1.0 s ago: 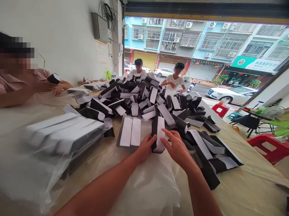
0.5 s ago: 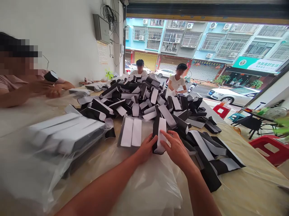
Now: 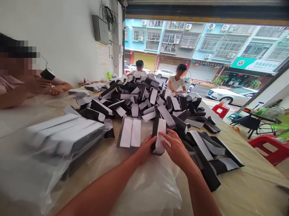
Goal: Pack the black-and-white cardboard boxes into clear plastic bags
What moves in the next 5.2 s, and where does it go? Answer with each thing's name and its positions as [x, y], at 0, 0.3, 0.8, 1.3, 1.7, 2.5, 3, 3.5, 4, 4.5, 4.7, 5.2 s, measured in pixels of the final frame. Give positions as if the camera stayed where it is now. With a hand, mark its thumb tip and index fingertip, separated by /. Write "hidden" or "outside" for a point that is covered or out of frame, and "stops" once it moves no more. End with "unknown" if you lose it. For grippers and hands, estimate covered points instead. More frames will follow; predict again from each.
black-and-white cardboard box: [159, 136] [159, 137] [159, 138] [164, 143] [161, 142] [161, 142] [162, 143] [161, 143] [161, 142] [162, 139] stops
left hand: [158, 137]/[160, 134] [157, 137]/[160, 134] [156, 136]/[160, 136] [150, 131]/[164, 141] [162, 143]/[162, 137] [163, 146]/[162, 138] [164, 148]/[163, 139] [165, 154]/[164, 138] [166, 153]/[164, 140] [164, 147]/[161, 138] stops
right hand: [163, 141]/[159, 133] [164, 143]/[158, 134] [167, 142]/[159, 134] [172, 148]/[166, 135] [162, 149]/[163, 135] [163, 141]/[163, 136] [162, 138]/[161, 137] [162, 139]/[162, 134] [162, 139]/[162, 134] [167, 145]/[167, 135] [165, 148]/[164, 138] [166, 147]/[163, 138]

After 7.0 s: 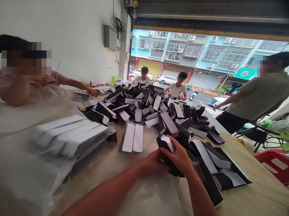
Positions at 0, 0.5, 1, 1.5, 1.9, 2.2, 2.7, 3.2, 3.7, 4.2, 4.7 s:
black-and-white cardboard box: [169, 152] [165, 143] [162, 142] [164, 142] [168, 136] [168, 137] [169, 139] [169, 139] [169, 137] [169, 138] [181, 141]
clear plastic bag: [146, 144] [146, 144] [146, 144] [146, 144] [146, 144] [146, 148] [147, 147] [149, 147] [149, 148] [151, 150] [153, 151]
left hand: [168, 170]/[170, 154] [166, 152]/[164, 144] [165, 151]/[163, 144] [166, 150]/[160, 142] [171, 168]/[168, 146] [149, 167]/[151, 146] [138, 150]/[141, 137] [155, 170]/[155, 147] [148, 187]/[147, 176] [150, 185]/[152, 181] [157, 152]/[156, 154]
right hand: [162, 147]/[165, 136] [170, 153]/[170, 140] [168, 154]/[169, 145] [170, 152]/[172, 145] [175, 152]/[176, 144] [175, 153]/[176, 144] [176, 153]/[177, 144] [177, 151]/[177, 143] [176, 151]/[178, 144] [174, 150]/[177, 144] [196, 155]/[192, 142]

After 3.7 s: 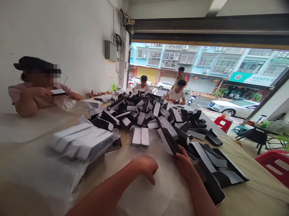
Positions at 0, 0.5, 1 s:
black-and-white cardboard box: [169, 140] [170, 141] [180, 143]
left hand: [153, 187]/[151, 178] [154, 185]/[156, 182] [159, 154]/[158, 156]
right hand: [176, 153]/[178, 146] [175, 152]/[177, 146] [193, 154]/[189, 143]

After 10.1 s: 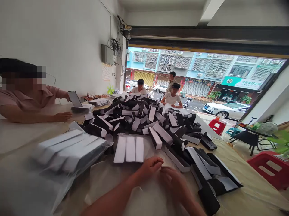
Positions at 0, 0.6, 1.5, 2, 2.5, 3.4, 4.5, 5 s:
black-and-white cardboard box: [155, 138] [158, 142] [160, 148] [155, 146] [154, 150] [165, 163] [173, 173] [173, 173]
black-and-white cardboard box: [163, 134] [163, 134] [163, 130] [167, 137] [167, 137] [165, 140] [162, 162] [162, 160]
left hand: [162, 163]/[164, 163] [161, 165]/[162, 158] [163, 167]/[162, 157] [153, 150]/[160, 149] [160, 159]/[160, 152] [156, 151]/[160, 167] [155, 160]/[163, 161] [153, 160]/[164, 161]
right hand: [161, 172]/[157, 170] [161, 150]/[163, 144] [166, 139]/[168, 132] [163, 150]/[157, 148] [169, 144]/[167, 143] [168, 147]/[168, 142] [170, 161]/[165, 152] [169, 159]/[170, 141]

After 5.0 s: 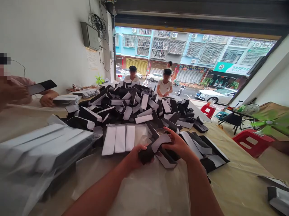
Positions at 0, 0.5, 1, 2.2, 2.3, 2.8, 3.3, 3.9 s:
black-and-white cardboard box: [154, 148] [152, 149] [149, 149] [148, 152] [148, 152] [148, 152] [153, 148] [154, 146]
left hand: [146, 148]/[157, 149] [146, 151]/[158, 147] [149, 145]/[156, 147] [153, 153]/[154, 146] [154, 153]/[154, 146] [153, 152]/[153, 144] [148, 140]/[155, 143] [154, 146]/[158, 146]
right hand: [162, 146]/[163, 128] [159, 141]/[158, 142] [153, 142]/[156, 143] [152, 136]/[156, 141] [152, 136]/[156, 141] [151, 148]/[151, 144] [156, 138]/[158, 142] [157, 133]/[158, 137]

